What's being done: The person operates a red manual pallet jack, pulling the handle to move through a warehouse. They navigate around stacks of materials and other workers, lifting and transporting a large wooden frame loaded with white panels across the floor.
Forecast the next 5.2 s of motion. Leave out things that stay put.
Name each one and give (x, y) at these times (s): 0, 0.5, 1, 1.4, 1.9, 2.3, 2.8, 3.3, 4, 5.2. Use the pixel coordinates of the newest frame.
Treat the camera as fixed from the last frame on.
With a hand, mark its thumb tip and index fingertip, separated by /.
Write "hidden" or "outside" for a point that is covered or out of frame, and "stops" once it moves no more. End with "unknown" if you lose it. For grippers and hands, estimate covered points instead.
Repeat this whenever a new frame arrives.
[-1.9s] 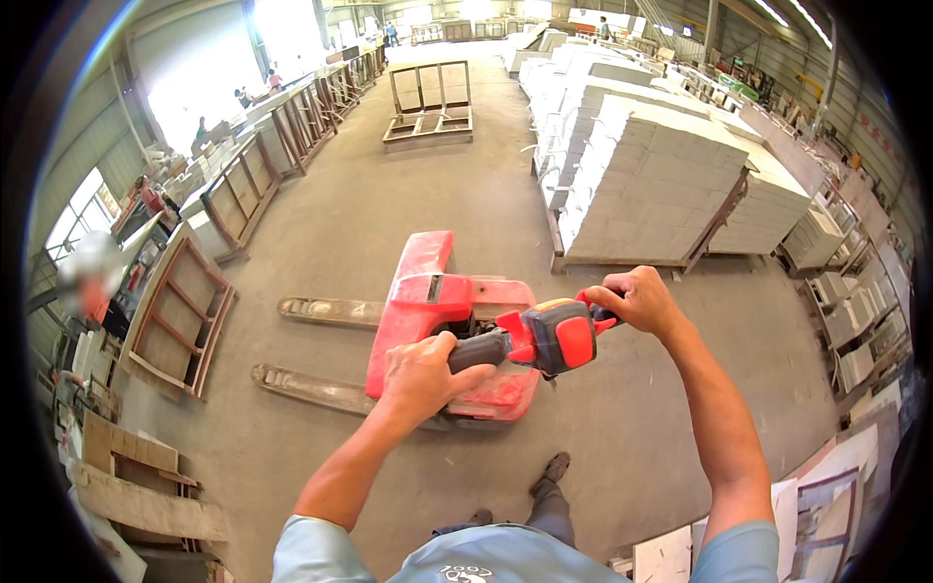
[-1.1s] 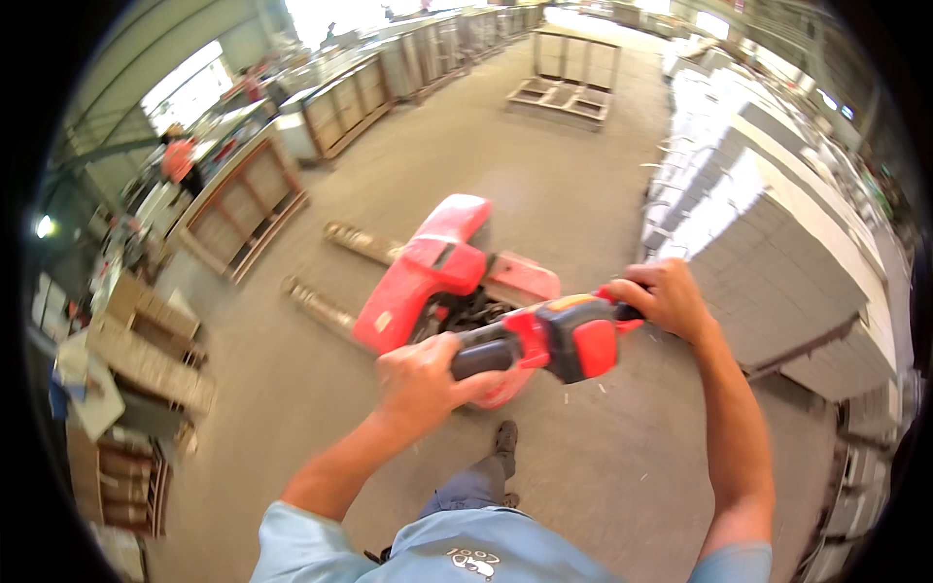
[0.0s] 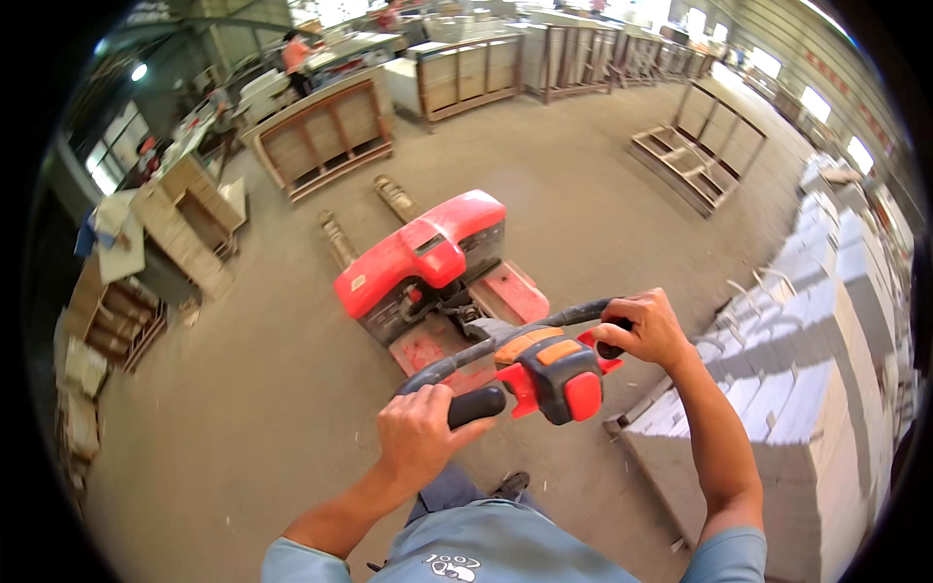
red pallet jack: (437, 284) (445, 279) (446, 278) (438, 285) (366, 221) (336, 196) (327, 175) (323, 155) (308, 147) (306, 150)
wooden frame loaded with white panels: (324, 134) (324, 134) (324, 134) (324, 134) (324, 134) (324, 134) (324, 134) (324, 134) (324, 134) (306, 127)
left hand: (488, 421)/(448, 407) (530, 392)/(490, 383) (555, 356)/(519, 359) (543, 335)/(506, 345) (348, 289)/(350, 308) (284, 272)/(288, 289) (265, 249)/(269, 266) (252, 221)/(258, 239) (265, 200)/(270, 217) (271, 200)/(274, 215)
right hand: (590, 331)/(609, 326) (594, 284)/(608, 281) (591, 252)/(600, 251) (555, 238)/(563, 237) (420, 228)/(441, 230) (356, 233)/(384, 234) (328, 218)/(356, 222) (308, 180)/(334, 200) (327, 182)/(331, 180) (333, 182)/(331, 177)

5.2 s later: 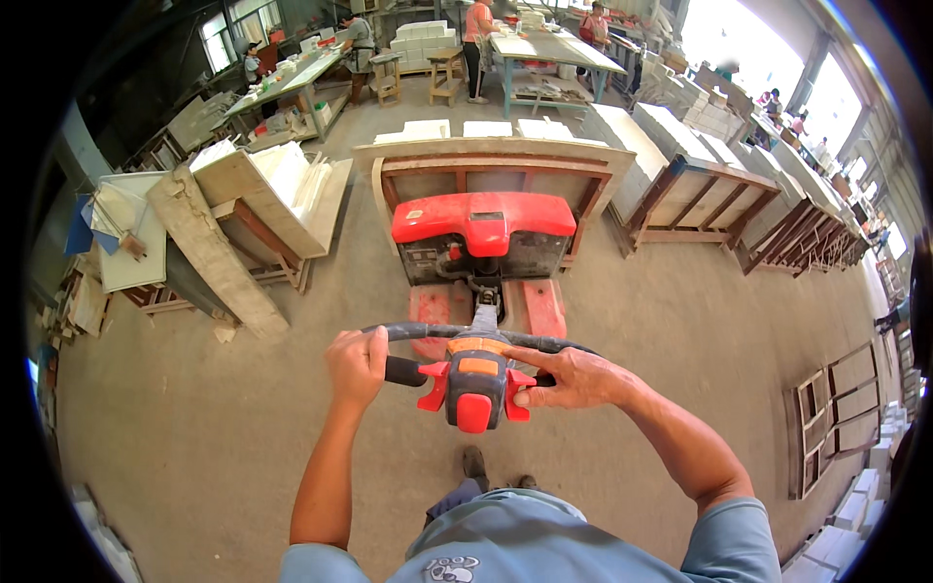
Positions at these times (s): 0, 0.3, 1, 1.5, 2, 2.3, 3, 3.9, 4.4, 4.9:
red pallet jack: (485, 259) (486, 266) (480, 332) (488, 348) (459, 308) (476, 284) (518, 258) (559, 266) (464, 326) (528, 357)
wooden frame loaded with white panels: (493, 175) (492, 180) (486, 250) (488, 269) (452, 208) (476, 196) (528, 173) (573, 172) (475, 221) (552, 234)
left hand: (381, 330)/(379, 354) (381, 334)/(381, 358) (417, 331)/(411, 349) (427, 360)/(422, 375) (395, 370)/(395, 378) (385, 361)/(387, 383) (376, 350)/(374, 344) (361, 342)/(357, 361) (303, 382)/(300, 399) (325, 405)/(323, 418)
right hand: (520, 404)/(512, 348) (519, 412)/(512, 355) (553, 429)/(540, 363) (547, 450)/(547, 401) (525, 449)/(547, 425) (523, 444)/(543, 422) (521, 433)/(544, 409) (489, 487)/(524, 470) (418, 534)/(456, 528) (450, 551)/(492, 545)

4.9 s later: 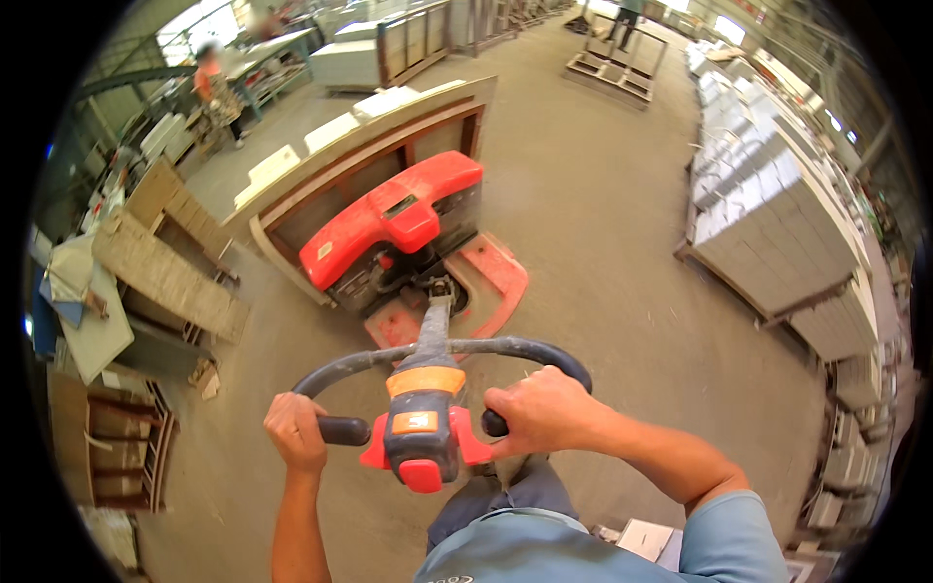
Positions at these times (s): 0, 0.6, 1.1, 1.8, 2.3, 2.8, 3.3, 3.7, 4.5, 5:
red pallet jack: (414, 254) (374, 441) (262, 545) outside outside outside outside outside outside outside
wooden frame loaded with white panels: (367, 163) (295, 341) (191, 479) (206, 582) outside outside outside outside outside outside
left hand: (308, 402)/(317, 420) (255, 500)/(262, 507) (200, 519)/(207, 521) (160, 535)/(171, 537) (145, 537)/(154, 537) (130, 530)/(138, 534) (132, 546)/(142, 553) (139, 559)/(149, 564) outside outside
right hand: (488, 449)/(515, 419) outside/(450, 573) outside outside outside unknown

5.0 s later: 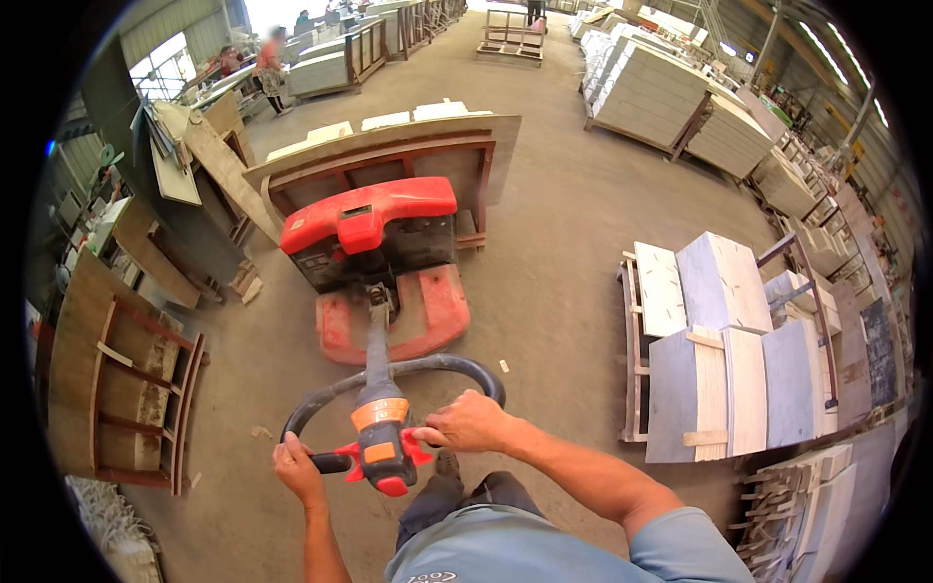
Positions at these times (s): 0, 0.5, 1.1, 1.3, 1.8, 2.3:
red pallet jack: (372, 255) (380, 217) (369, 174) (358, 172) (372, 172) (396, 178)
wooden frame loaded with white panels: (388, 163) (403, 139) (396, 111) (388, 111) (399, 113) (423, 126)
left hand: (285, 435)/(304, 456) (321, 393)/(337, 413) (311, 304)/(321, 322) (310, 293)/(317, 309) (323, 296)/(330, 311) (341, 290)/(356, 306)
right hand: (416, 437)/(446, 432) (448, 357)/(475, 355) (417, 254)/(440, 257) (409, 237)/(431, 243) (429, 236)/(435, 234) (456, 256)/(422, 233)

